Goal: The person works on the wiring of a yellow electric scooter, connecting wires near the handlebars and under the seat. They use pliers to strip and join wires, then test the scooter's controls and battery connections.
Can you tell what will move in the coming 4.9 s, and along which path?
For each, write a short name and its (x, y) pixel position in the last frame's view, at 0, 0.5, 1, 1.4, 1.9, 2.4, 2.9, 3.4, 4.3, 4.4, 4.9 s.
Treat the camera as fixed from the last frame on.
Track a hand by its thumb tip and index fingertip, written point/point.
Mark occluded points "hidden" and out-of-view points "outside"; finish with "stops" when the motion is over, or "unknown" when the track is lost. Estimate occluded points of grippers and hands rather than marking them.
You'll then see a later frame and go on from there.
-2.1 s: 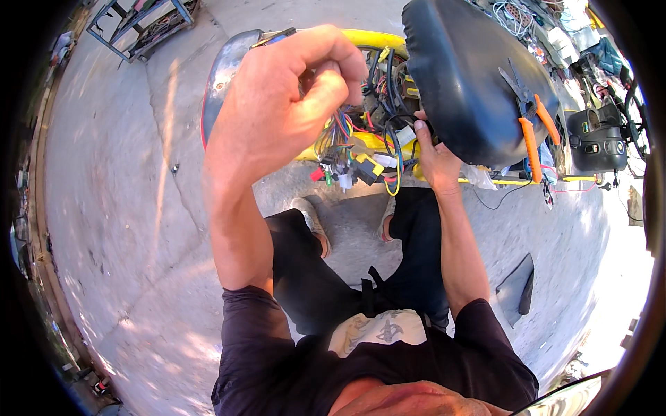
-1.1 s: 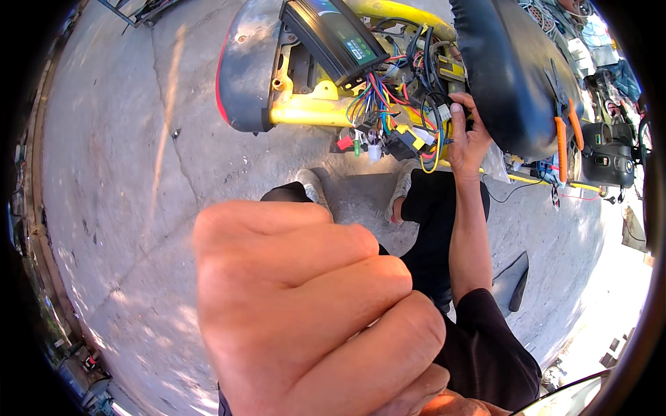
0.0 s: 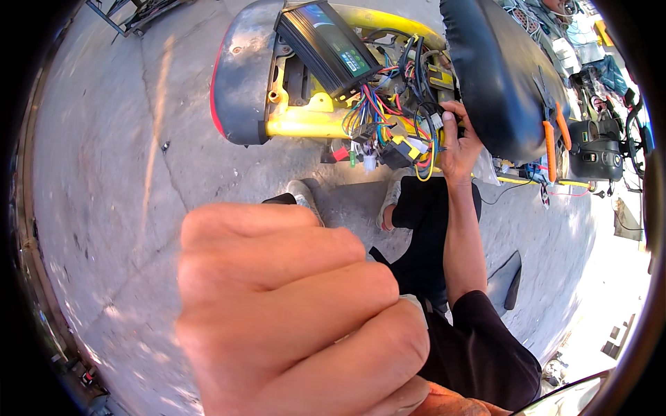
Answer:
black wiring harness with white connector: (430, 112) (433, 112) (428, 112) (424, 114) (421, 113) (415, 113) (408, 113) (410, 109) (409, 103) stops
left hand: outside/(390, 306) (433, 392)/(378, 303) (381, 243)/(352, 238) (343, 185)/(329, 206) (326, 149)/(321, 176) (325, 71)/(329, 110) (350, 52)/(347, 84) (375, 58)/(361, 93) (393, 73)/(371, 106) (394, 72)/(372, 106) (399, 73)/(376, 103)
right hand: (448, 113)/(444, 107) (448, 113)/(444, 108) (446, 113)/(443, 107) (443, 114)/(442, 107) (434, 103)/(437, 95) (434, 110)/(433, 100) (447, 143)/(443, 129) (448, 125)/(451, 116) (449, 124)/(453, 115) (450, 122)/(455, 112) (443, 120)/(442, 106)

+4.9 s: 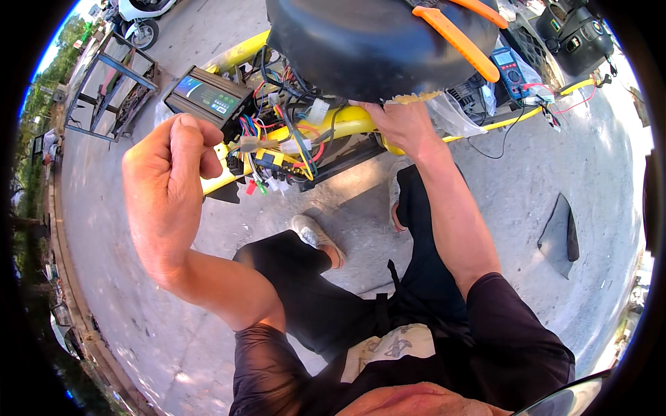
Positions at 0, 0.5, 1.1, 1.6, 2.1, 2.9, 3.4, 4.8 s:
left hand: (189, 114)/(211, 141) (190, 115)/(211, 142) (186, 119)/(207, 142) (207, 126)/(211, 133) (288, 131)/(271, 123) (292, 118)/(276, 120) (290, 111)/(274, 112) (291, 121)/(274, 125)
right hand: (362, 98)/(354, 84) (367, 96)/(358, 82) (349, 97)/(350, 87) (347, 101)/(345, 90) (344, 106)/(339, 97) (343, 121)/(343, 109) (342, 133)/(341, 110) (345, 133)/(338, 117)

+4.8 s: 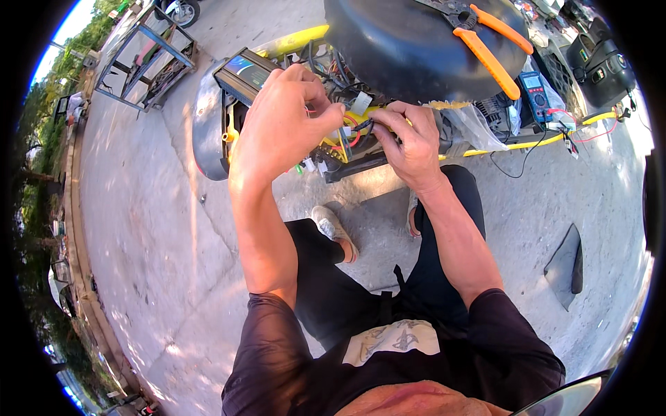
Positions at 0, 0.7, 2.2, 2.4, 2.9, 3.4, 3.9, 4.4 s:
left hand: (336, 110)/(319, 112) (334, 112)/(317, 113) (323, 107)/(305, 111) (323, 107)/(305, 112) (326, 105)/(308, 108) (332, 107)/(313, 113) (329, 113)/(316, 113) (336, 113)/(334, 90)
right hand: (380, 129)/(377, 114) (398, 129)/(397, 119) (402, 103)/(408, 92) (400, 99)/(410, 88) (408, 99)/(413, 89) (402, 95)/(406, 85) (404, 92)/(399, 79) (408, 104)/(405, 91)

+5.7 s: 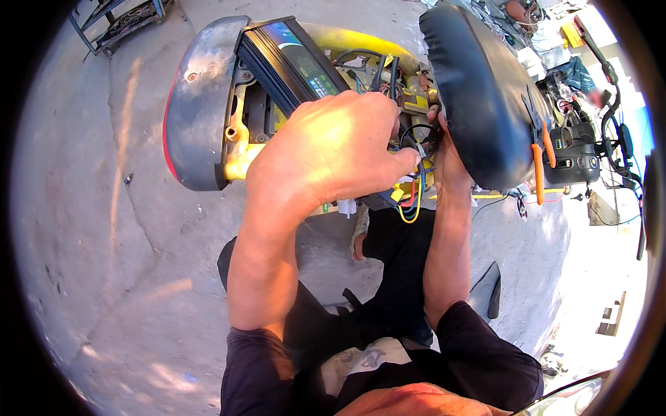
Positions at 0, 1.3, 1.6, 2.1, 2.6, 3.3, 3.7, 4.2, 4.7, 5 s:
black wiring harness with white connector: (416, 137) (388, 138) stops
left hand: (395, 155)/(372, 136) (363, 83)/(360, 77) (355, 70)/(355, 60) (357, 73)/(359, 60) (350, 86)/(378, 73) (354, 97)/(358, 85) (357, 89)/(350, 84) (354, 85)/(348, 79) stops
right hand: (446, 112)/(459, 93) (412, 133)/(423, 122) (422, 137)/(432, 121) (411, 140)/(419, 120) (413, 140)/(421, 121) stops

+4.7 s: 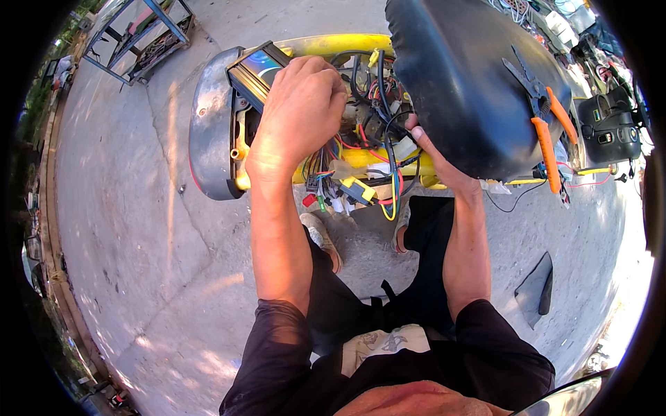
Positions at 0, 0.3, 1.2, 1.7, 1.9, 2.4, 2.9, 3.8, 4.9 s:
left hand: (338, 93)/(333, 88) (335, 90)/(335, 87) (342, 87)/(350, 63) (345, 90)/(366, 75) (347, 92)/(362, 83) (347, 95)/(353, 89) (350, 94)/(355, 87) (347, 93)/(355, 84) (309, 78)/(320, 68)
right hand: (425, 130)/(426, 113) (425, 129)/(426, 113) (427, 127)/(427, 112) (429, 126)/(429, 112) (430, 124)/(430, 110) (430, 119)/(434, 105) (432, 80)/(442, 63) (457, 72)/(471, 62) (456, 71)/(469, 63)

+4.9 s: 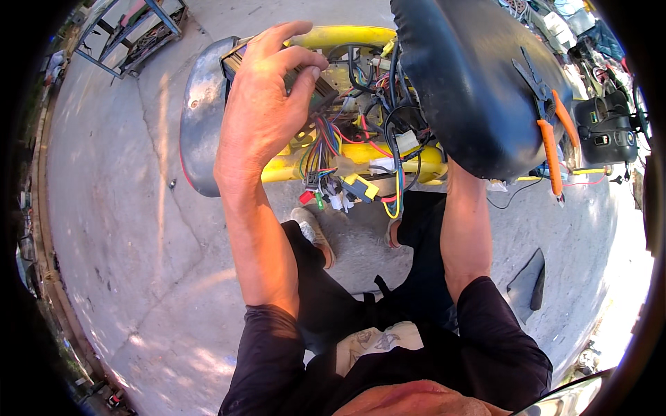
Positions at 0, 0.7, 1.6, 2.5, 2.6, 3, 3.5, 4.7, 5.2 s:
black wiring harness with white connector: (402, 126) (398, 129) (404, 127) (403, 126) (403, 127) (403, 126) (398, 126) (376, 114) (376, 116)
right hand: (457, 67)/(469, 60) (453, 76)/(464, 68) (428, 66)/(435, 54) (412, 82)/(416, 71) (411, 85)/(415, 74) (428, 88)/(431, 77) (439, 103)/(440, 89) (448, 131)/(449, 123) (433, 128)/(432, 120)

